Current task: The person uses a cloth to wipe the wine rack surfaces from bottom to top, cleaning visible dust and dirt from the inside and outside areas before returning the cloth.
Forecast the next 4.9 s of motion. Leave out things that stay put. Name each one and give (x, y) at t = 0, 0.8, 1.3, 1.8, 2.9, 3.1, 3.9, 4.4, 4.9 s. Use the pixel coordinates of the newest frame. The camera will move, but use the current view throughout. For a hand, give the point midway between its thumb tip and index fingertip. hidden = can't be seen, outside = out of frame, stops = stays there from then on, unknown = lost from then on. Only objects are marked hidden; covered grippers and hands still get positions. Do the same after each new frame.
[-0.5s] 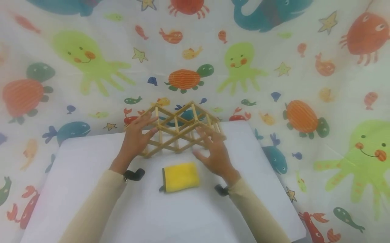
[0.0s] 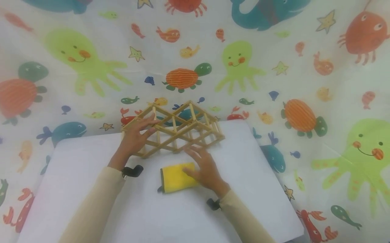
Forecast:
yellow cloth with dark trim: (179, 178) (177, 178) (177, 178) (175, 173) (177, 157) (179, 149) (190, 139) (187, 139) (169, 140)
right hand: (180, 160) (172, 178) (173, 179) (178, 169) (175, 154) (176, 147) (188, 135) (186, 135) (168, 136)

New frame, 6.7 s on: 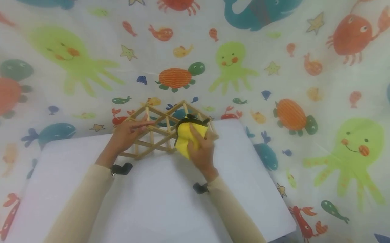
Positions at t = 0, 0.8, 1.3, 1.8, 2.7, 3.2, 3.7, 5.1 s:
yellow cloth with dark trim: (190, 137) (200, 132) (207, 136) (208, 138) (215, 139) (216, 141) (223, 143) (202, 148)
right hand: (187, 134) (198, 128) (205, 131) (207, 134) (213, 136) (215, 136) (221, 139) (199, 146)

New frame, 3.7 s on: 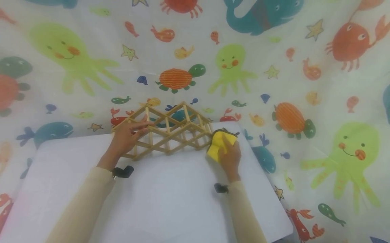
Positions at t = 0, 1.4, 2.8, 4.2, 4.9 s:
yellow cloth with dark trim: (222, 145) (201, 149) (185, 153) (180, 152) (169, 153)
right hand: (220, 141) (198, 148) (180, 149) (177, 147) (167, 151)

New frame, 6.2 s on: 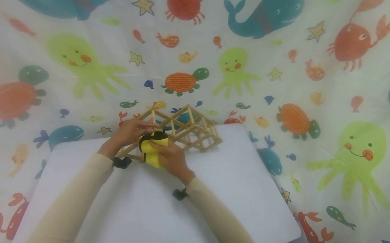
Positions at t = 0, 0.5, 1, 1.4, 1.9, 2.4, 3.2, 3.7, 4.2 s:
yellow cloth with dark trim: (154, 151) (144, 156) (142, 160) (139, 157) (134, 158) (129, 163) (154, 156) (149, 155) (150, 159)
right hand: (151, 148) (142, 151) (138, 154) (136, 153) (130, 154) (125, 160) (150, 151) (147, 150) (148, 155)

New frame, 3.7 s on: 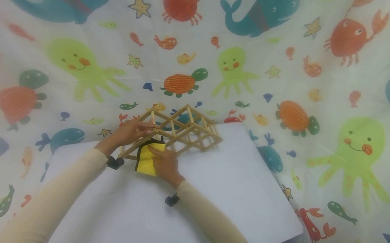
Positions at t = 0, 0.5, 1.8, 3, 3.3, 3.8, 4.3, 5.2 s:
yellow cloth with dark trim: (150, 157) (152, 161) (176, 152) (188, 160) (207, 148) (213, 150) (216, 151) (217, 153)
right hand: (148, 152) (149, 157) (174, 151) (190, 154) (207, 147) (215, 148) (218, 147) (219, 150)

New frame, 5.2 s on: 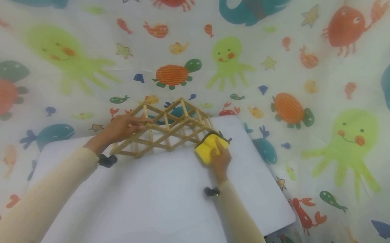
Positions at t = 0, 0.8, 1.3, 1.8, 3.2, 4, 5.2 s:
yellow cloth with dark trim: (211, 147) (199, 152) (198, 151) (197, 152) (168, 153) (156, 151) (160, 165)
right hand: (213, 144) (200, 146) (197, 145) (196, 146) (167, 148) (156, 146) (158, 161)

